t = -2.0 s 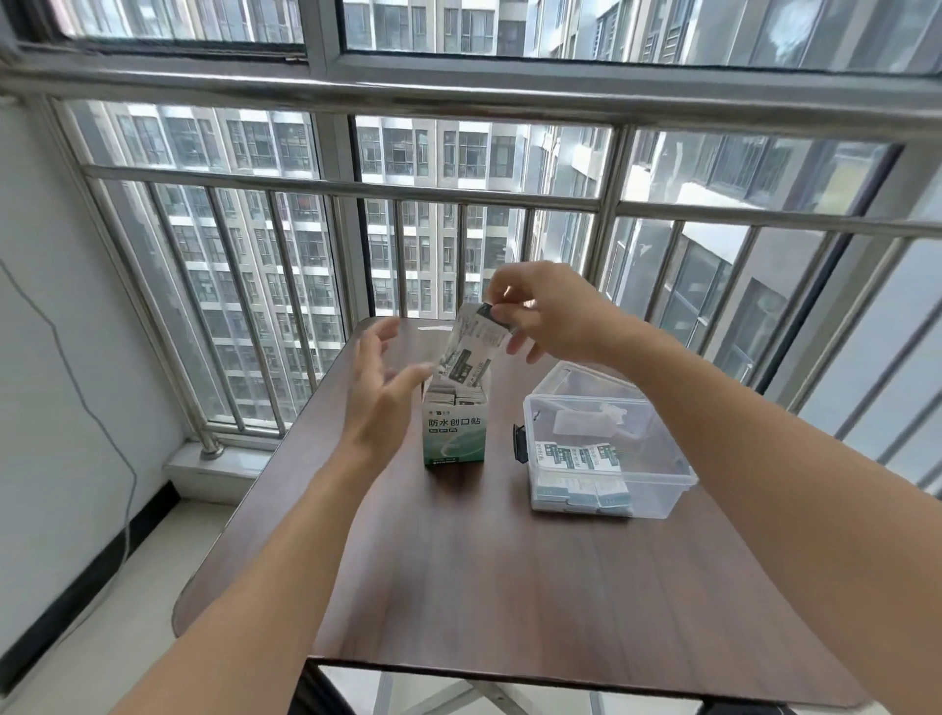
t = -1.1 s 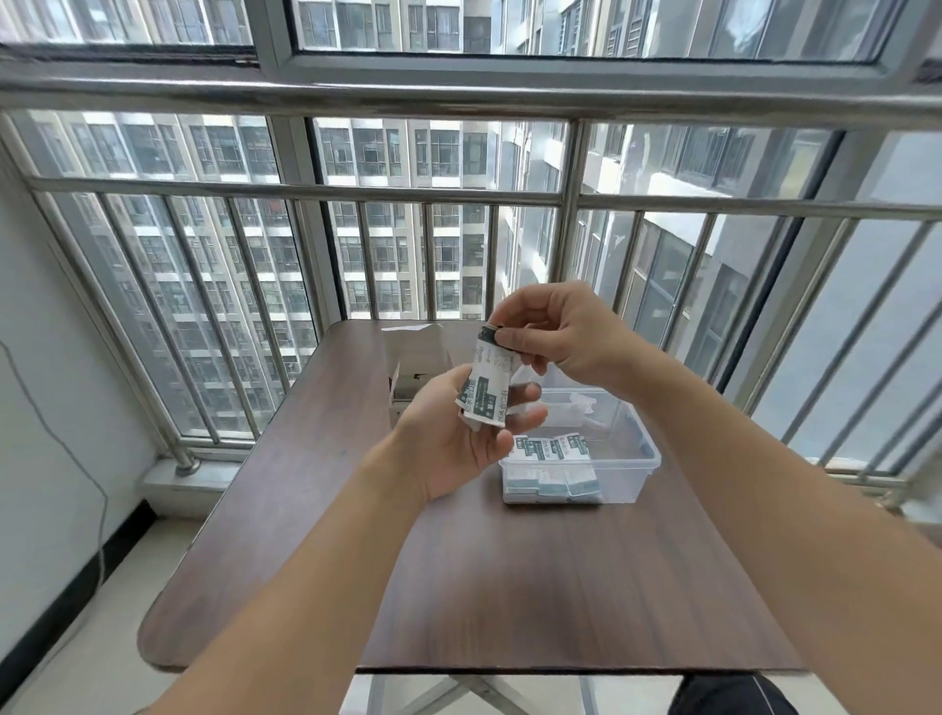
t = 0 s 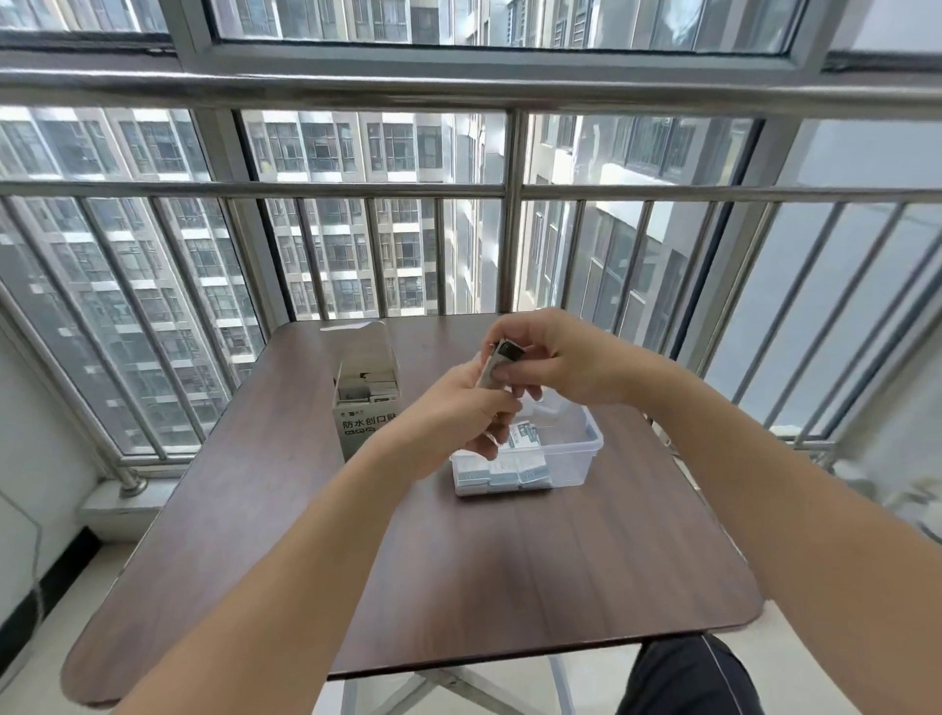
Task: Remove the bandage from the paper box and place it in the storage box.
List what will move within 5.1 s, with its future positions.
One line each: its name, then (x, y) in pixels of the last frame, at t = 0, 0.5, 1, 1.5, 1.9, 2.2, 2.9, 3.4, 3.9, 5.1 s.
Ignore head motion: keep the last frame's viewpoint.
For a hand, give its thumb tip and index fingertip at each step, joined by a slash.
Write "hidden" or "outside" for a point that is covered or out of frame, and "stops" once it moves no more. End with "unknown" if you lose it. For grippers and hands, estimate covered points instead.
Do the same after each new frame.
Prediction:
stack of wrapped bandages: (497, 369) (561, 416) (554, 439) (557, 444) (554, 453) (553, 455) (552, 456) hidden hidden hidden
left hand: (516, 404)/(531, 395) (472, 410)/(474, 408) (471, 423)/(474, 429) (472, 427)/(473, 432) (471, 427)/(474, 433) (472, 427)/(475, 432) (474, 419)/(477, 421) (385, 442)/(319, 360) (381, 446)/(354, 401) (379, 448)/(358, 399)
right hand: (496, 373)/(490, 370) (556, 412)/(556, 404) (555, 428)/(559, 408) (551, 425)/(549, 407) (526, 433)/(552, 434) (514, 445)/(544, 439) (518, 435)/(541, 431) (372, 379)/(359, 380) (389, 365)/(383, 377) (384, 393)/(378, 404)

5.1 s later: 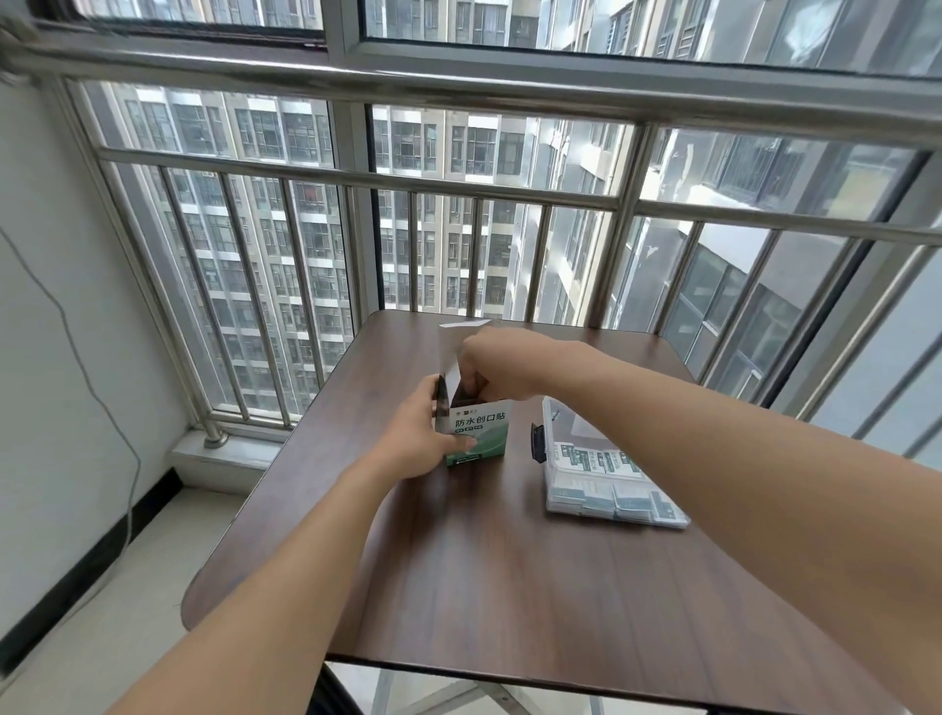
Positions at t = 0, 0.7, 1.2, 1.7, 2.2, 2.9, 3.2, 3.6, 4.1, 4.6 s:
stack of wrapped bandages: hidden (499, 356) (568, 375) (597, 421) (616, 389) (618, 394) (666, 445) (661, 464) (666, 477) hidden
left hand: (470, 446)/(454, 395) (476, 448)/(449, 383) (570, 410)/(561, 369) (623, 415)/(632, 419) (615, 407)/(606, 389) (642, 425)/(609, 391) (602, 431)/(586, 424) (599, 439)/(583, 438) (597, 437)/(584, 433) (443, 423)/(403, 341)
right hand: (484, 393)/(476, 403) (524, 331)/(521, 330) (572, 362)/(567, 359) (594, 367)/(577, 376) (630, 379)/(623, 374) (631, 372)/(626, 380) (671, 423)/(670, 423) (659, 454)/(675, 447) (672, 456)/(655, 441) (497, 376)/(482, 372)

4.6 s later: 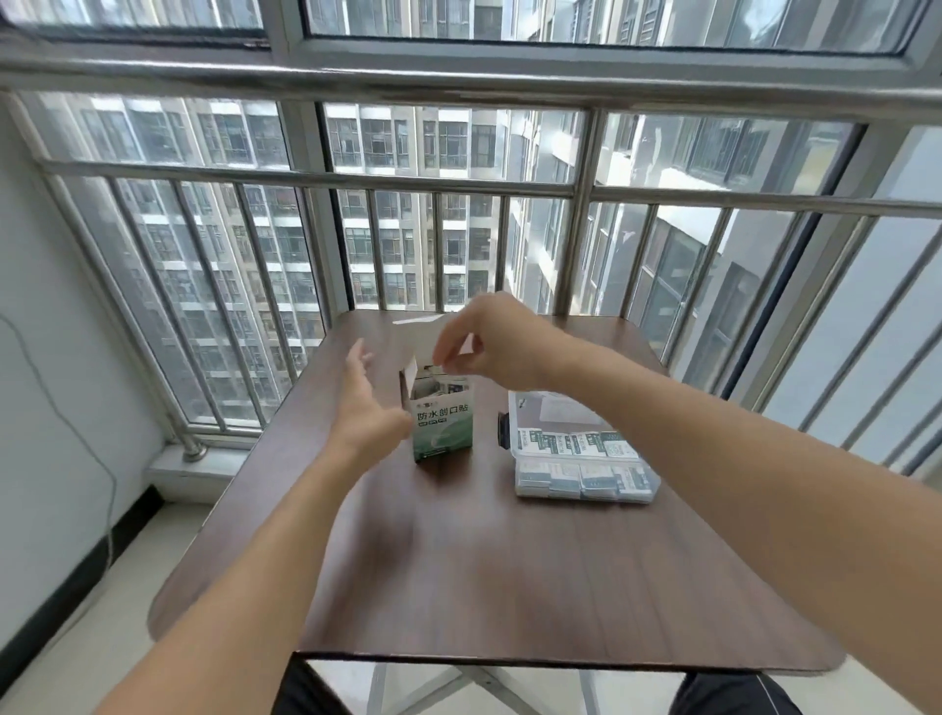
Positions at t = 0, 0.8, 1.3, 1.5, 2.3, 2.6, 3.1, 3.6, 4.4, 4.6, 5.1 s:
bunch of wrapped bandages: hidden hidden (472, 344) (493, 382) (554, 375) (552, 376) (570, 406) (552, 422) (572, 431) (570, 422) (523, 404)
left hand: (407, 418)/(363, 340) (439, 447)/(419, 397) (428, 361)/(396, 325) (491, 332)/(492, 333) (572, 395)/(549, 366) (564, 407)/(569, 405) (601, 413)/(613, 416) (582, 430)/(590, 422) (577, 412)/(592, 416) (571, 414)/(586, 409) (542, 389)/(558, 400)
right hand: (452, 368)/(437, 365) (461, 373)/(459, 384) (495, 314)/(485, 308) (514, 347)/(503, 348) (550, 349)/(540, 356) (548, 384)/(537, 374) (566, 382)/(554, 368) (562, 425)/(557, 417) (597, 425)/(582, 414) (593, 417)/(577, 411) (608, 392)/(599, 391)

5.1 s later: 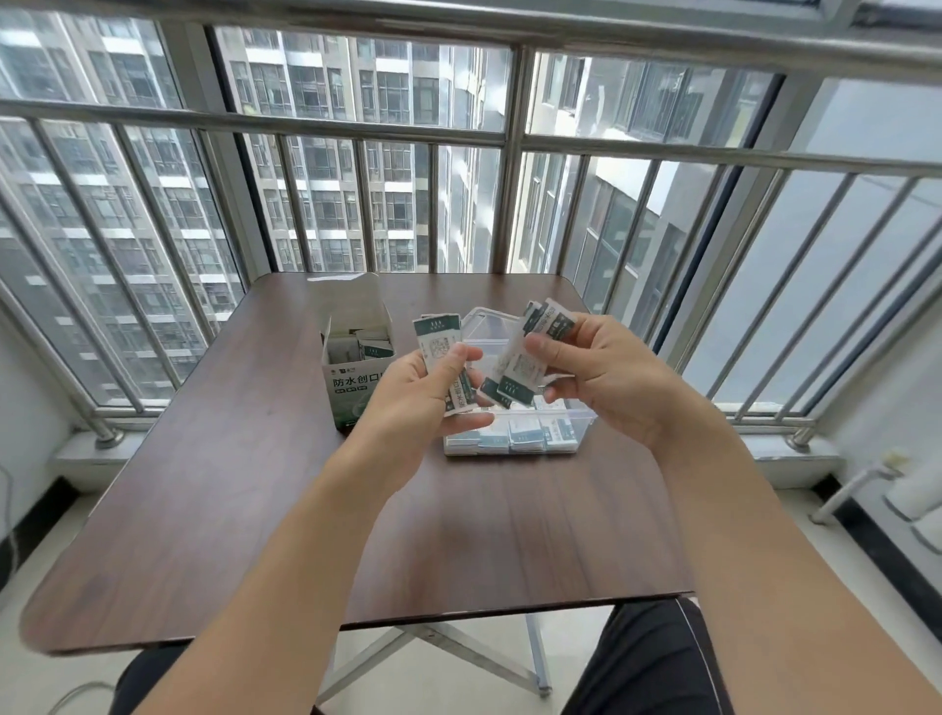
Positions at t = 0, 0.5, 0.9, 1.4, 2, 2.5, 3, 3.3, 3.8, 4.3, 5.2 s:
bunch of wrapped bandages: (445, 361) (424, 354) (433, 345) (433, 344) (449, 348) (450, 354) (419, 349) (423, 335) (408, 336) (418, 346) (420, 343)
white and green wrapped bandages: (527, 354) (550, 371) (555, 391) (556, 401) (546, 406) stops
white and green wrapped bandages: hidden hidden hidden hidden hidden (475, 354) (498, 347) (465, 349) (505, 379) (496, 402) (490, 396)
left hand: (462, 344)/(481, 355) (442, 349)/(452, 358) (444, 350)/(453, 361) (444, 352)/(454, 362) (488, 354)/(485, 361) (457, 351)/(472, 349) (425, 349)/(437, 347) (454, 343)/(453, 333) (413, 344)/(422, 352) (420, 353)/(432, 361) (421, 349)/(433, 359)
right hand: (528, 345)/(519, 344) (545, 367)/(525, 343) (549, 390)/(534, 376) (545, 403)/(536, 392) (450, 337)/(453, 340) (469, 346)/(464, 329) (496, 334)/(490, 326) (470, 339)/(467, 331) (508, 372)/(493, 362) (501, 399)/(488, 380) (514, 384)/(498, 370)

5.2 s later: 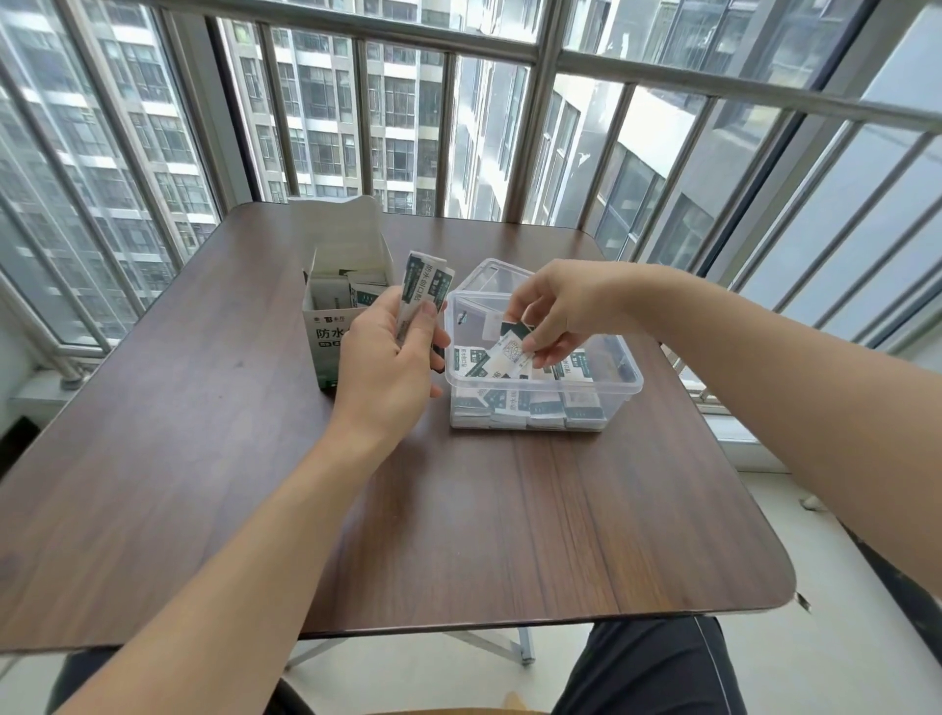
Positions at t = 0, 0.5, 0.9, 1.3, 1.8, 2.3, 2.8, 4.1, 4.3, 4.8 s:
bunch of wrapped bandages: (424, 290) (424, 291) (422, 293) (423, 292) (425, 293) (426, 293) (472, 297) (536, 364) stops
white and green wrapped bandages: (503, 361) (494, 370) (497, 331) (505, 366) (498, 379) (503, 377) (527, 377) hidden hidden hidden
left hand: (425, 298)/(440, 311) (424, 302)/(440, 313) (425, 304)/(439, 315) (425, 302)/(440, 314) (425, 303)/(440, 315) (426, 305)/(441, 318) (490, 298)/(500, 303) (519, 354)/(478, 389) stops
right hand: (532, 349)/(514, 332) (520, 354)/(498, 338) (528, 314)/(506, 291) (513, 354)/(492, 336) (500, 370)/(481, 344) (510, 380)/(498, 355) (491, 283)/(470, 263) (542, 359)/(526, 349) (547, 359)/(523, 350) (541, 373)/(516, 344)

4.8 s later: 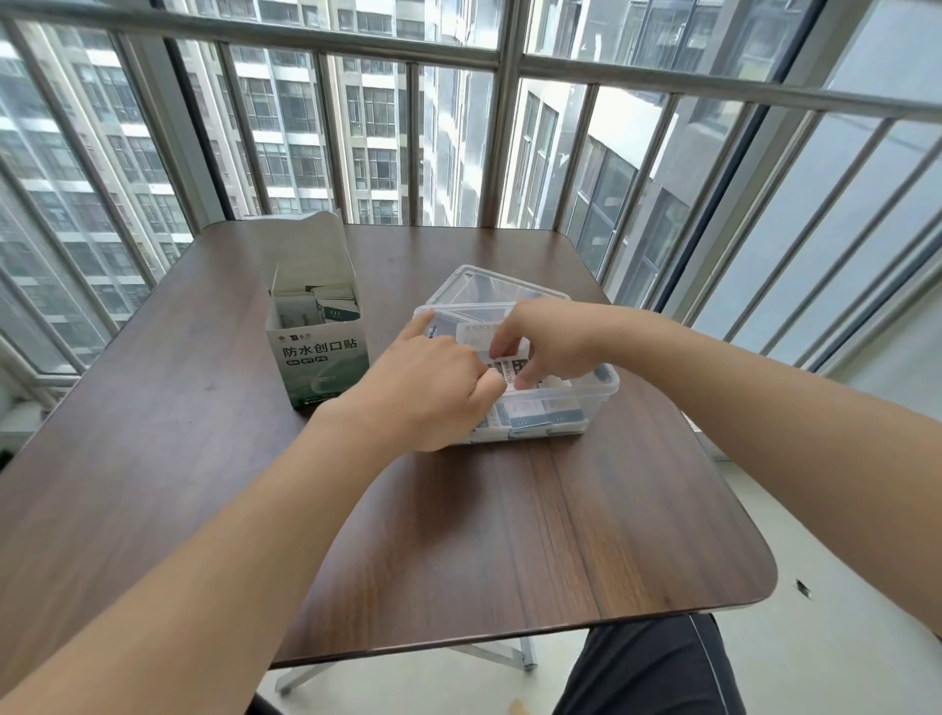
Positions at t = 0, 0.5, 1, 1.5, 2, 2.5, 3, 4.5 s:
green and white paper bandage box: (319, 348) (319, 348) (319, 348) (319, 348) (315, 352) (316, 351) (309, 351) (301, 333)
left hand: (488, 357)/(454, 397) (485, 359)/(452, 398) (492, 361)/(460, 400) (240, 313)/(206, 248) (323, 390)/(277, 299) (322, 387)/(300, 315) (349, 380)/(272, 296) (486, 340)/(522, 350)
right hand: (518, 379)/(492, 350) (514, 381)/(495, 345) (509, 366)/(493, 330) (340, 283)/(324, 272) (342, 284)/(321, 311) (324, 301)/(305, 323) (299, 299)/(298, 314) (489, 332)/(491, 302)

